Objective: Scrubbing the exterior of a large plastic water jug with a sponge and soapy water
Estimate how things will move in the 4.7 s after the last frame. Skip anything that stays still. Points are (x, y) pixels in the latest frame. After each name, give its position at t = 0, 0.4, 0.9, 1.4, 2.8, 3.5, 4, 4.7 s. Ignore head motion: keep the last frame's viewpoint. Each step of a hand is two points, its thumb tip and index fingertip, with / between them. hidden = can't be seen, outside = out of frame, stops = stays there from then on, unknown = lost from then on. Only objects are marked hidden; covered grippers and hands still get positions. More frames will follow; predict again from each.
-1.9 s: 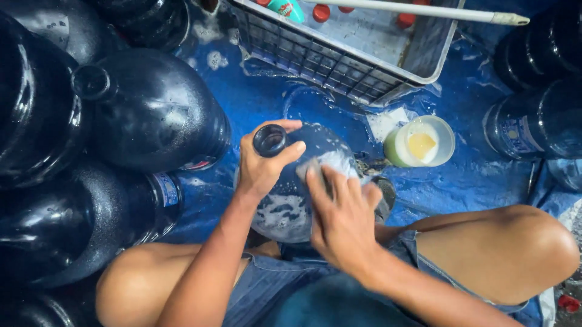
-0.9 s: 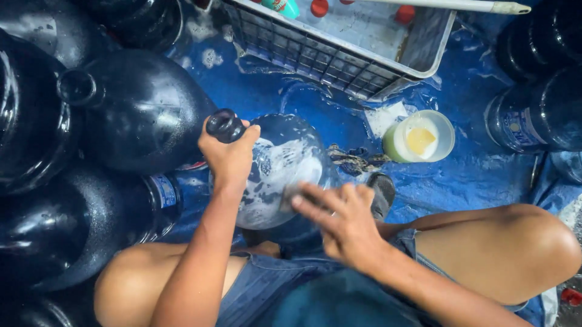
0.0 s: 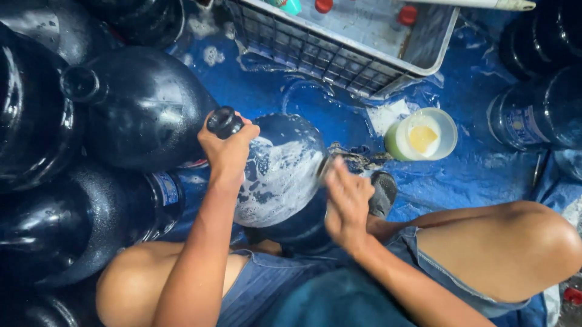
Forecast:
small dark scrubbing sponge: (326, 167) (302, 188) (304, 168) (317, 166) (288, 183) (291, 148) (314, 152) (324, 155)
left hand: (256, 128)/(244, 119) (268, 137)/(258, 125) (270, 140)/(262, 128) (268, 139)/(259, 128) (284, 154)/(276, 135) (292, 136)/(282, 106) (267, 117)/(241, 108) (256, 127)/(247, 119)
right hand: (332, 193)/(324, 173) (322, 217)/(304, 193) (339, 190)/(302, 169) (336, 199)/(314, 176) (325, 207)/(287, 186) (290, 171)/(294, 138) (329, 190)/(316, 150) (335, 179)/(325, 156)

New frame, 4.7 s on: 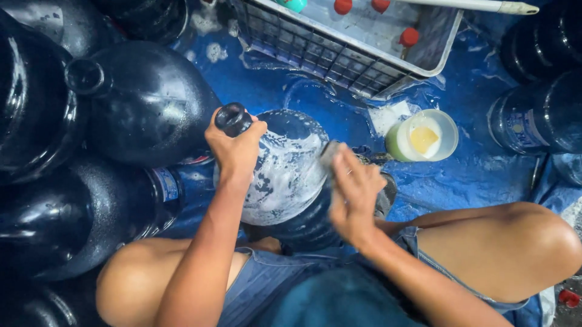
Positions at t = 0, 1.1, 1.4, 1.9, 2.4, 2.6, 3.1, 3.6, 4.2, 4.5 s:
large blue plastic water jug: (282, 176) (283, 179) (286, 177) (287, 179) (288, 183) (288, 179) (288, 184) (289, 183) (295, 179) (286, 179)
small dark scrubbing sponge: (330, 154) (327, 168) (333, 162) (303, 211) (322, 157) (286, 208) (310, 150) (316, 151) (318, 129) (320, 145)
left hand: (262, 125)/(253, 117) (263, 129)/(254, 122) (272, 135)/(265, 124) (273, 139)/(260, 124) (284, 149)/(273, 131) (275, 144)/(269, 123) (286, 149)/(278, 135) (298, 145)/(287, 131) (296, 128)/(266, 95) (273, 115)/(245, 109)
right hand: (340, 179)/(331, 156) (332, 196)/(327, 171) (346, 187)/(336, 165) (324, 232)/(305, 213) (349, 184)/(323, 155) (313, 241)/(291, 206) (344, 181)/(309, 147) (319, 183)/(315, 151) (334, 163)/(318, 125) (342, 183)/(321, 144)

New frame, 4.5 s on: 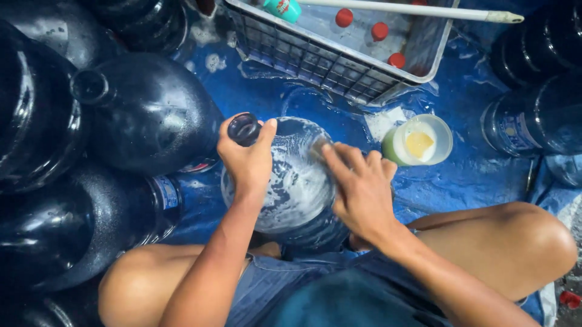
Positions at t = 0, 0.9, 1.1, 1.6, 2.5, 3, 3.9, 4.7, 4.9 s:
large blue plastic water jug: (286, 182) (286, 181) (287, 182) (287, 181) (289, 186) (292, 182) (305, 186) (326, 160) (328, 158)
small dark scrubbing sponge: (320, 148) (303, 209) (331, 156) (305, 211) (335, 160) (290, 205) (358, 149) (434, 130) (386, 133)
left hand: (274, 119)/(247, 114) (259, 124)/(246, 119) (261, 126)/(248, 119) (264, 132)/(254, 122) (272, 144)/(262, 130) (273, 151)/(273, 136) (293, 155)/(285, 139) (316, 153)/(301, 135) (320, 133)/(305, 116)
right hand: (342, 185)/(321, 147) (320, 229)/(305, 211) (340, 180)/(336, 158) (329, 227)/(307, 212) (354, 184)/(336, 158) (325, 231)/(293, 204) (377, 168)/(357, 138) (432, 134)/(429, 126) (397, 156)/(393, 131)

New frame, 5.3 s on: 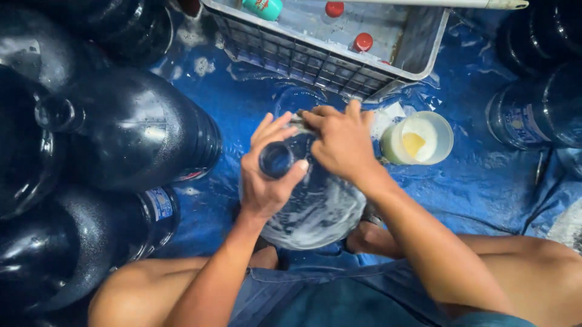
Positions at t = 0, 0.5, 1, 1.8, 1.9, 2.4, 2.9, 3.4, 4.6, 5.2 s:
large blue plastic water jug: (302, 189) (295, 183) (295, 178) (292, 174) (293, 176) (311, 161) (299, 162) (295, 168) (302, 160) (300, 160)
small dark scrubbing sponge: (305, 121) (313, 177) (304, 227) (296, 225) (349, 177) (411, 145) (429, 130) (347, 175) (338, 180) (336, 160)
left hand: (310, 165)/(298, 133) (271, 142)/(255, 117) (263, 126)/(246, 120) (248, 122)/(227, 120) (249, 128)/(228, 124) (259, 161)/(234, 126) (232, 128)/(206, 125) (237, 136)/(212, 137) (232, 140)/(225, 137) (241, 130)/(215, 131)
right hand: (326, 142)/(302, 117) (343, 210)/(315, 181) (324, 242)/(310, 230) (310, 232)/(300, 230) (368, 189)/(349, 171) (412, 153)/(415, 140) (429, 138)/(436, 129) (343, 191)/(353, 168) (333, 202)/(341, 173) (324, 183)/(339, 152)

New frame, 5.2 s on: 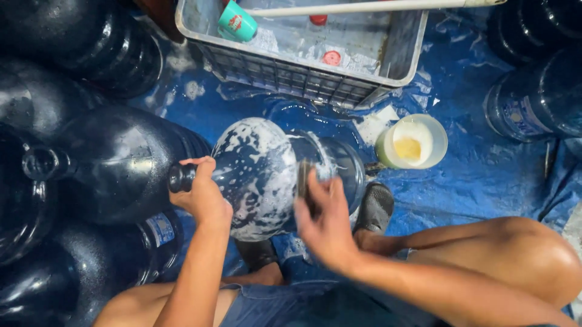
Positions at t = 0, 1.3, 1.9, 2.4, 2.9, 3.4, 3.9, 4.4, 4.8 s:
large blue plastic water jug: (276, 180) (283, 198) (282, 187) (281, 186) (280, 178) (277, 175) stops
small dark scrubbing sponge: (305, 180) (303, 145) (318, 155) (311, 175) (318, 182) (314, 166) (304, 211) (317, 194) (313, 212)
left hand: (215, 160)/(190, 163) (240, 175)/(222, 167) (222, 164)/(205, 161) (222, 163)/(205, 164) (213, 153)/(187, 163) (201, 160)/(194, 160) (197, 157)/(187, 158) (195, 159)/(183, 161) (194, 157)/(179, 162)
right hand: (295, 204)/(307, 171) (313, 151)/(300, 146) (326, 166)/(324, 148) (308, 192)/(309, 169) (310, 202)/(318, 177) (319, 188)/(314, 159) (299, 232)/(305, 203) (313, 211)/(316, 202) (312, 231)/(314, 212)

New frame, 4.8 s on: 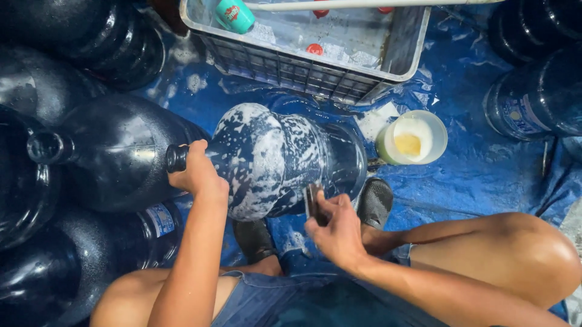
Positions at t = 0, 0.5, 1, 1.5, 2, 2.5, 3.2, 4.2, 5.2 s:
large blue plastic water jug: (276, 163) (278, 165) (279, 165) (282, 170) (289, 178) (281, 188) (284, 174) (289, 176) (281, 168)
small dark scrubbing sponge: (313, 202) (311, 194) (300, 186) (306, 173) (322, 159) (403, 130) (367, 133) (315, 181) (403, 133)
left hand: (197, 145)/(181, 150) (206, 128)/(181, 153) (213, 135)/(189, 147) (222, 142)/(195, 143) (240, 155)/(221, 148) (238, 147)/(214, 141) (219, 140)/(192, 146) (224, 144)/(195, 148) (220, 134)/(202, 136)
right hand: (312, 220)/(314, 201) (304, 213)/(313, 187) (288, 205)/(299, 180) (301, 194)/(307, 166) (314, 178)/(324, 148) (403, 144)/(405, 126) (376, 146)/(379, 132) (310, 204)/(314, 173) (403, 141)/(409, 131)

